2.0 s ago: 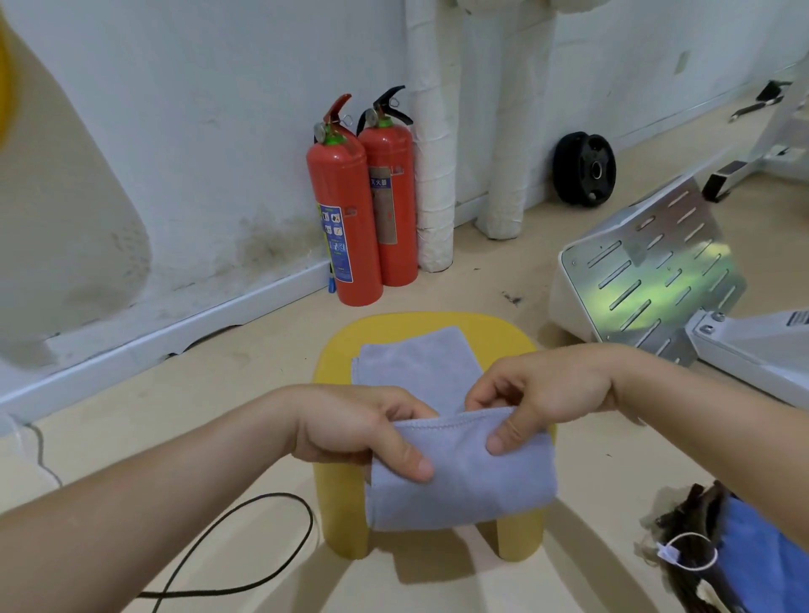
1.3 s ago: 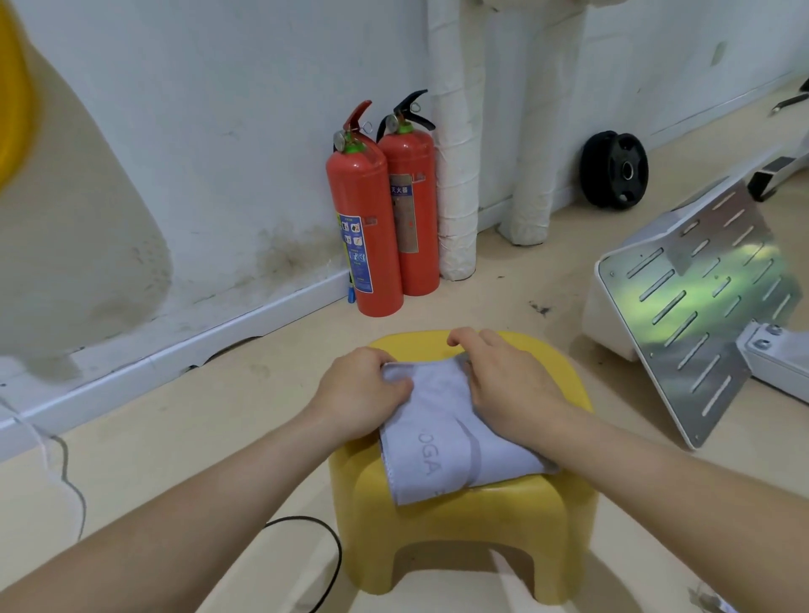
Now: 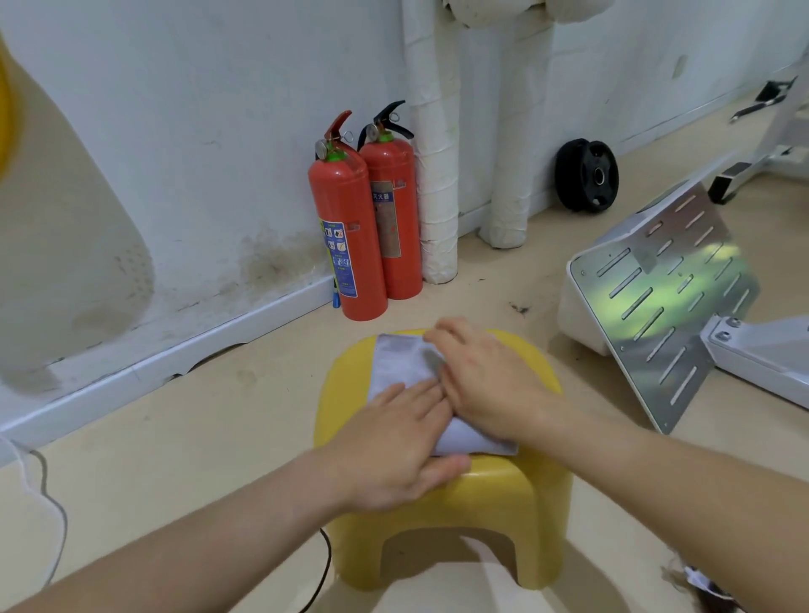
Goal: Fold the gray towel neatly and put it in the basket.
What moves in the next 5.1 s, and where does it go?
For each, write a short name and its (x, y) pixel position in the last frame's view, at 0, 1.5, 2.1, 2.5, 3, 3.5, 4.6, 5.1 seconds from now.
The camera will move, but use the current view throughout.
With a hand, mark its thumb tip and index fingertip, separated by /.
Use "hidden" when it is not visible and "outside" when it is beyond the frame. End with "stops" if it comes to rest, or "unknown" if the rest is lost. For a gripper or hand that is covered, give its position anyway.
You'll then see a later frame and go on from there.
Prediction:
gray towel: (427, 386) (425, 386) (429, 405) (429, 366) (624, 385) outside outside outside
left hand: (466, 451)/(462, 399) (390, 375)/(381, 365) (392, 404)/(386, 404) (417, 330)/(413, 320) (627, 306)/(630, 299) outside outside outside
right hand: (444, 370)/(428, 348) (451, 363)/(463, 358) (453, 412)/(462, 397) (390, 391)/(391, 362) (576, 327)/(581, 346) outside outside outside

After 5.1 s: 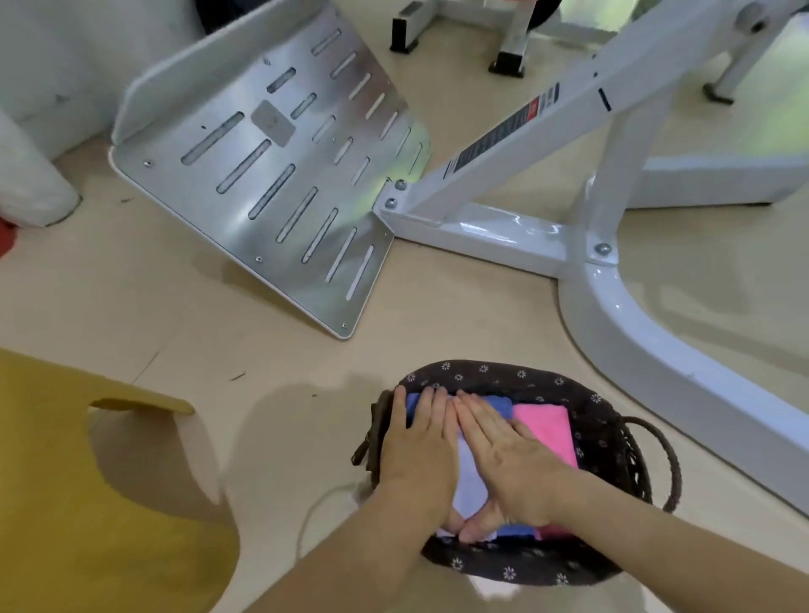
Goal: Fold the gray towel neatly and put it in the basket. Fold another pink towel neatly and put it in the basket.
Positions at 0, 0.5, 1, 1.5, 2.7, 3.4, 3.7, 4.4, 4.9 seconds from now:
gray towel: (466, 474) (467, 438) (465, 450) stops
pink towel: hidden hidden (803, 91) (803, 91) hidden hidden hidden hidden outside
left hand: (472, 510)/(450, 384) (462, 540)/(456, 485) unknown
right hand: (457, 538)/(458, 394) (519, 498)/(506, 433) unknown

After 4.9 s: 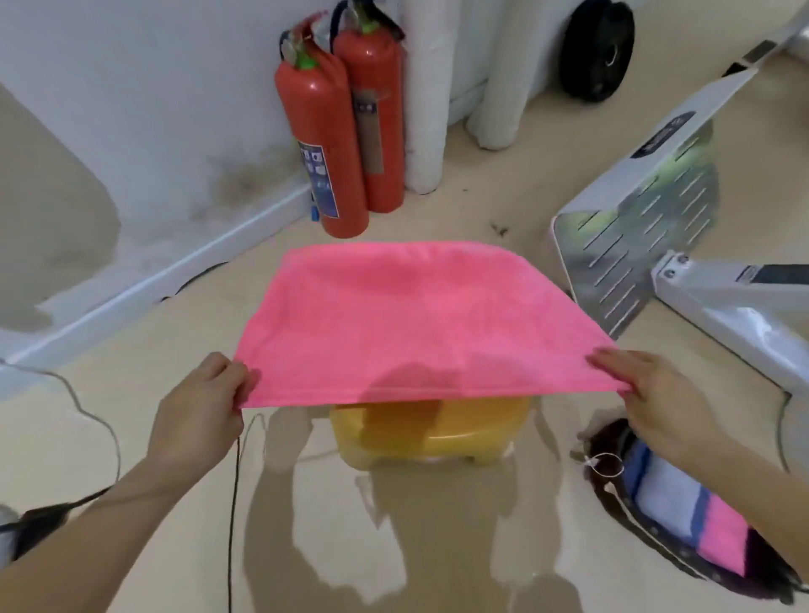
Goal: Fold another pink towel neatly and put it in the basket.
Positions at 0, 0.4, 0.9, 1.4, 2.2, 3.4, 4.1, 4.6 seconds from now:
pink towel: (420, 326) (426, 360) (425, 344) (440, 358) (416, 357) (431, 374) (428, 385) (424, 390)
left hand: (227, 403)/(234, 400) (272, 429)/(296, 430) (471, 444)/(468, 397) (378, 414)/(384, 411) (313, 379)/(300, 356) (429, 368)/(428, 377) (430, 366)/(433, 377) (420, 369)/(422, 372)
right hand: (637, 394)/(594, 360) (565, 426)/(531, 404) (522, 407)/(529, 446) (575, 384)/(585, 352) (439, 393)/(460, 406) (448, 366)/(445, 369) (432, 350)/(429, 361) (428, 361)/(419, 363)

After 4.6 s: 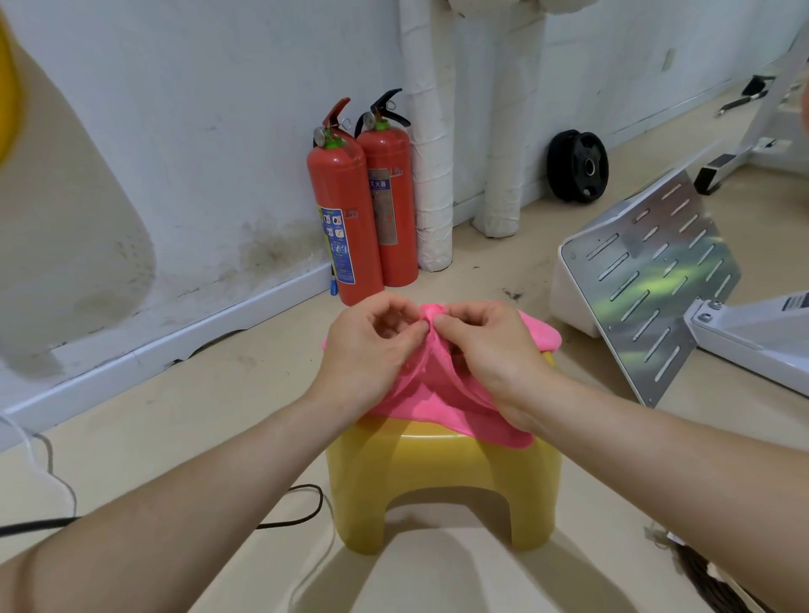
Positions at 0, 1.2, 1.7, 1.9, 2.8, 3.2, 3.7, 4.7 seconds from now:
pink towel: (432, 379) (419, 335) (404, 219) (438, 241) (455, 363) (455, 385) (452, 402) (454, 401)
left hand: (423, 325)/(424, 321) (371, 234)/(378, 229) (220, 55)/(222, 38) (252, 79)/(267, 69) (317, 425)/(350, 422) (304, 457)/(337, 451) (294, 377)/(311, 385) (363, 308)/(354, 316)
right hand: (432, 315)/(422, 322) (511, 328)/(481, 313) (620, 117)/(591, 104) (633, 56)/(591, 56) (596, 417)/(580, 386) (584, 449)/(576, 427) (538, 367)/(531, 365) (500, 299)/(507, 295)

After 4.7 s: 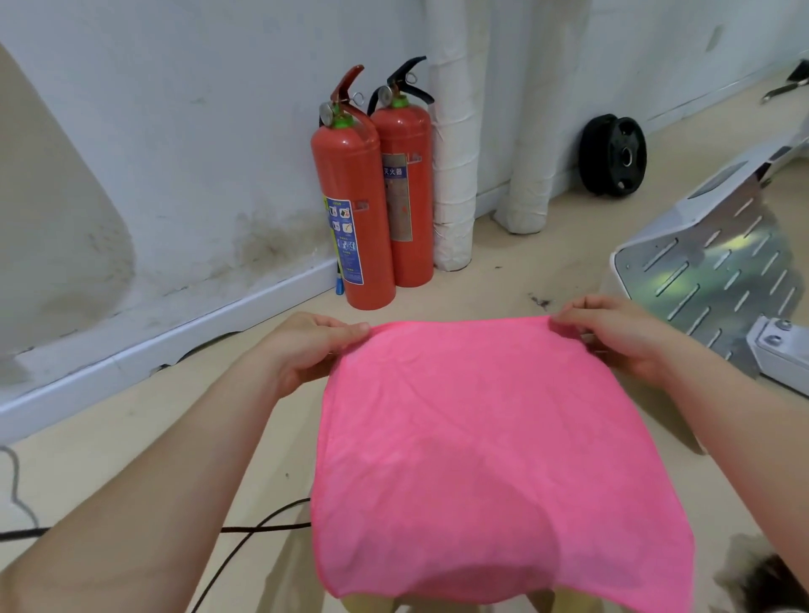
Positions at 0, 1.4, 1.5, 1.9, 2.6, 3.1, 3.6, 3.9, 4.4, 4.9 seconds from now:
pink towel: (487, 455) (486, 446) (490, 446) (499, 451) (514, 456) (520, 470) (543, 400) (534, 458) (546, 482) (521, 482)
left hand: (374, 331)/(363, 339) (356, 320)/(398, 307) (392, 326)/(435, 303) (466, 296)/(482, 286) (492, 247)/(518, 224) (514, 248)/(504, 209) (475, 265)/(445, 245) (470, 302)/(467, 298) (558, 284)/(548, 283) (459, 237)/(435, 270)
right hand: (547, 323)/(557, 320) (531, 292)/(540, 294) (509, 284)/(516, 287) (478, 283)/(481, 279) (504, 266)/(489, 259) (502, 263)/(489, 266) (626, 122)/(590, 143) (561, 236)/(525, 247) (512, 252)/(510, 258) (509, 211)/(480, 254)

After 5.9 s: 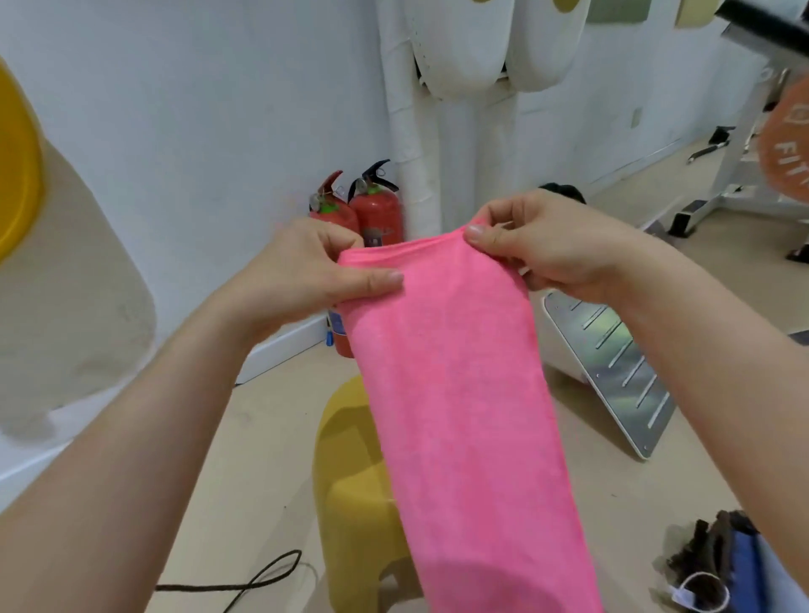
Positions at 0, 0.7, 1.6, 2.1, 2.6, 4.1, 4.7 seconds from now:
pink towel: (470, 423) (434, 434) (439, 484) (427, 431) (423, 429) (425, 430) (423, 421)
left hand: (405, 280)/(352, 286) (388, 496)/(388, 500) (421, 604)/(416, 599) (401, 391)/(400, 381) (393, 374)/(390, 378) (391, 464)/(416, 442) (393, 398)/(389, 410)
right hand: (462, 234)/(468, 251) (478, 487)/(490, 482) (517, 589)/(494, 585) (439, 379)/(447, 395) (455, 376)/(450, 366) (446, 487)/(424, 429) (450, 390)/(456, 387)

